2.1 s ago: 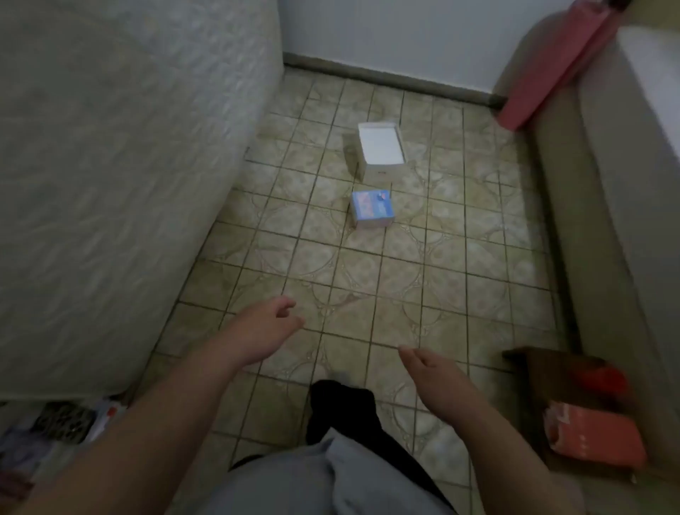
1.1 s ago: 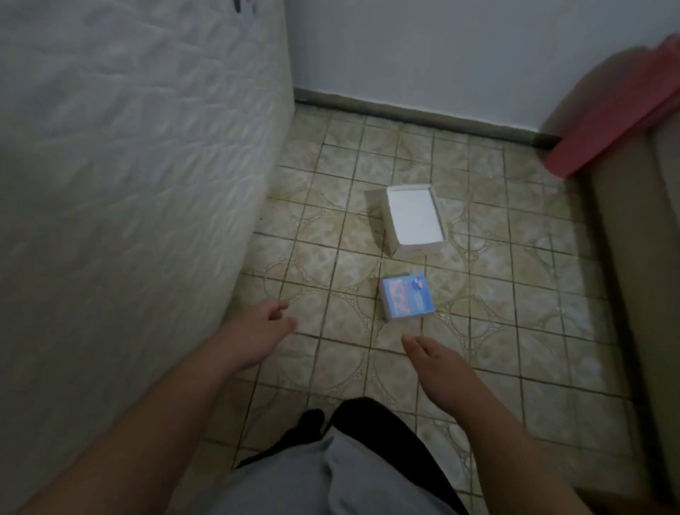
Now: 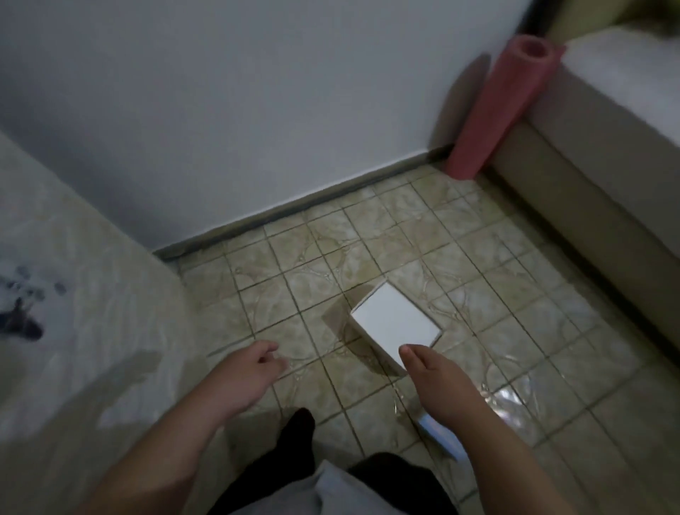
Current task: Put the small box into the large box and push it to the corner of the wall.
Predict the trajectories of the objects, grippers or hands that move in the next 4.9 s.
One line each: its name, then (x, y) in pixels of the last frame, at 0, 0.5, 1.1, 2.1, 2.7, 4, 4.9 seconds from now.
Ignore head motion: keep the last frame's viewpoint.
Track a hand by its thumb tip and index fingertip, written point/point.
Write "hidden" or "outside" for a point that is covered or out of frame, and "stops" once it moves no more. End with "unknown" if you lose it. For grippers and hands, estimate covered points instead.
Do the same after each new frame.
large white cardboard box: (394, 325) (394, 325) (394, 325) (392, 325) (316, 271) (239, 260) hidden
left hand: (287, 351)/(279, 338) (367, 302)/(364, 291) (369, 271)/(369, 266) (365, 297)/(369, 289) (275, 265)/(275, 255) (211, 264)/(204, 262) (445, 356)/(457, 345)
right hand: (401, 345)/(399, 342) (463, 379)/(467, 381) (456, 348)/(467, 348) (421, 354)/(424, 354) (356, 275)/(360, 272) (283, 243)/(285, 237) (462, 420)/(486, 419)

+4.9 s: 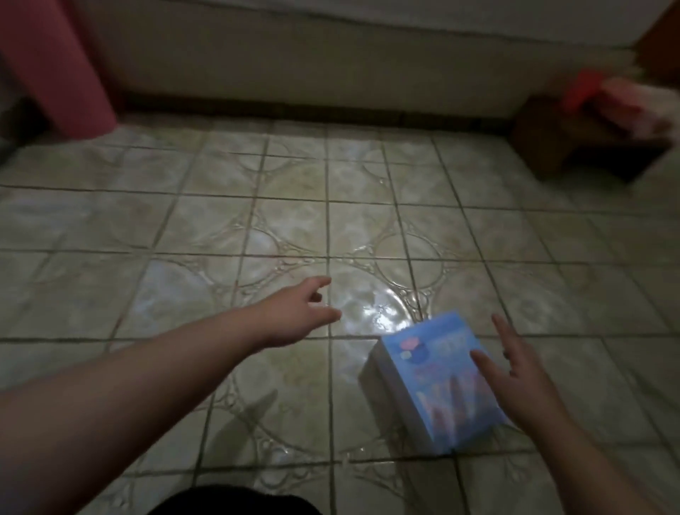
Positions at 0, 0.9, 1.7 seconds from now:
small blue printed box: (439, 380) (363, 379) (196, 322)
left hand: (342, 309)/(332, 274) (340, 382)/(322, 334) (171, 338)/(113, 286)
right hand: (470, 358)/(484, 311) (385, 388)/(401, 362) (242, 335)/(258, 276)

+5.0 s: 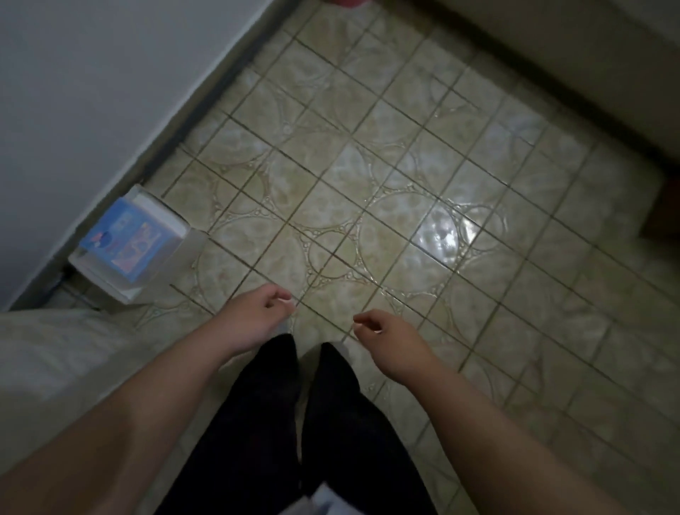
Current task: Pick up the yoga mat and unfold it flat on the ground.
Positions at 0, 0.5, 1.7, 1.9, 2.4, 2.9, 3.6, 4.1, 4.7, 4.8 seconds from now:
pink yoga mat: (346, 3) (346, 3) (346, 3) (346, 3) (346, 3) (346, 3) outside outside outside outside
left hand: (295, 300)/(296, 296) (351, 348)/(342, 327) outside outside outside outside outside outside outside outside
right hand: (356, 324)/(352, 317) (450, 383)/(443, 369) outside/(451, 0) outside outside outside outside outside outside outside

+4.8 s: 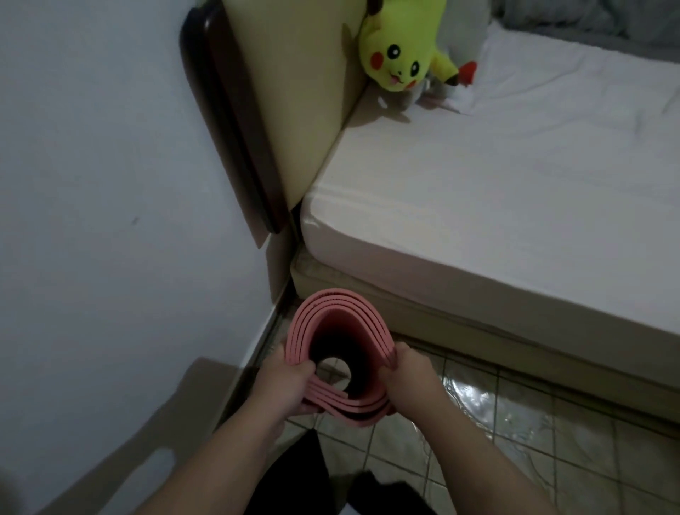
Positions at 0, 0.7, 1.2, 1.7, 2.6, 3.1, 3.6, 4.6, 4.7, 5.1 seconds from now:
pink yoga mat: (340, 356) (480, 514) outside outside outside outside outside outside outside outside
left hand: (311, 367)/(311, 341) outside outside unknown
right hand: (388, 366)/(383, 364) outside outside unknown

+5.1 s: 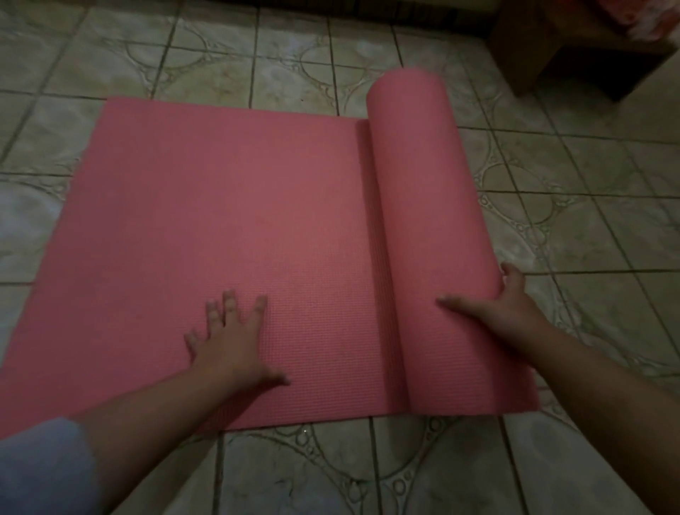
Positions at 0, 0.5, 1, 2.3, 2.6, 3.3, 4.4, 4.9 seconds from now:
pink yoga mat: (303, 255) (268, 271) (300, 264) (301, 268) (275, 266) (303, 259) (299, 272) (296, 277)
left hand: (295, 377)/(262, 290) (251, 393)/(208, 294) (314, 356)/(275, 288) (260, 365)/(219, 282) (199, 361)/(153, 277) (280, 379)/(247, 284) (285, 361)/(230, 284) (257, 368)/(193, 328)
right hand: (436, 300)/(499, 265) (390, 316)/(436, 268) (471, 291)/(509, 279) (469, 306)/(523, 279) (432, 309)/(464, 282) (498, 316)/(549, 282) (475, 323)/(537, 279) (456, 315)/(499, 272)

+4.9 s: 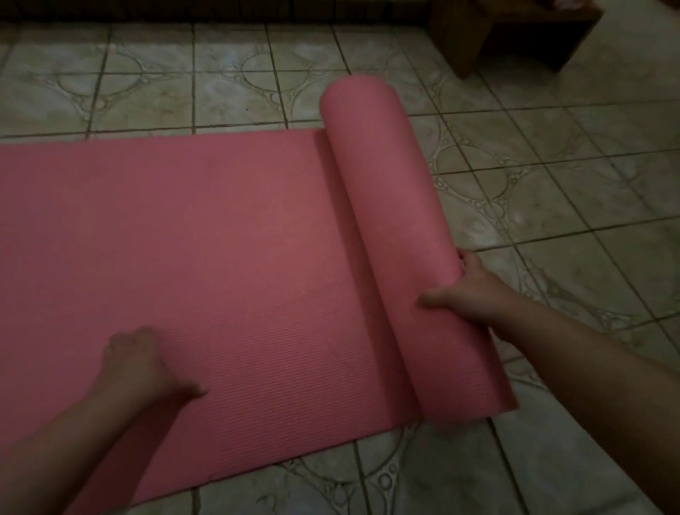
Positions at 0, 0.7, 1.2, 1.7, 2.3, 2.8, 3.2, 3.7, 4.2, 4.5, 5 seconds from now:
pink yoga mat: (250, 287) (293, 270) (286, 274) (308, 270) (337, 262) (344, 257) (343, 260) (354, 255) (358, 254) (362, 257) (377, 257)
left hand: (223, 386)/(154, 356) (336, 365)/(309, 279) (295, 374)/(264, 288) (345, 368)/(323, 294) (397, 352)/(363, 283) (387, 360)/(368, 284) (388, 361)/(368, 285) (388, 359)/(365, 284) (382, 381)/(387, 297) stops
right hand: (414, 299)/(453, 250) (463, 310)/(514, 246) (444, 305)/(475, 239) (434, 325)/(495, 260) (479, 303)/(530, 246) (521, 319)/(539, 245) (548, 317)/(560, 244) (550, 311)/(592, 250) (572, 310)/(614, 247) (614, 302)/(647, 250) (587, 325)/(592, 316)

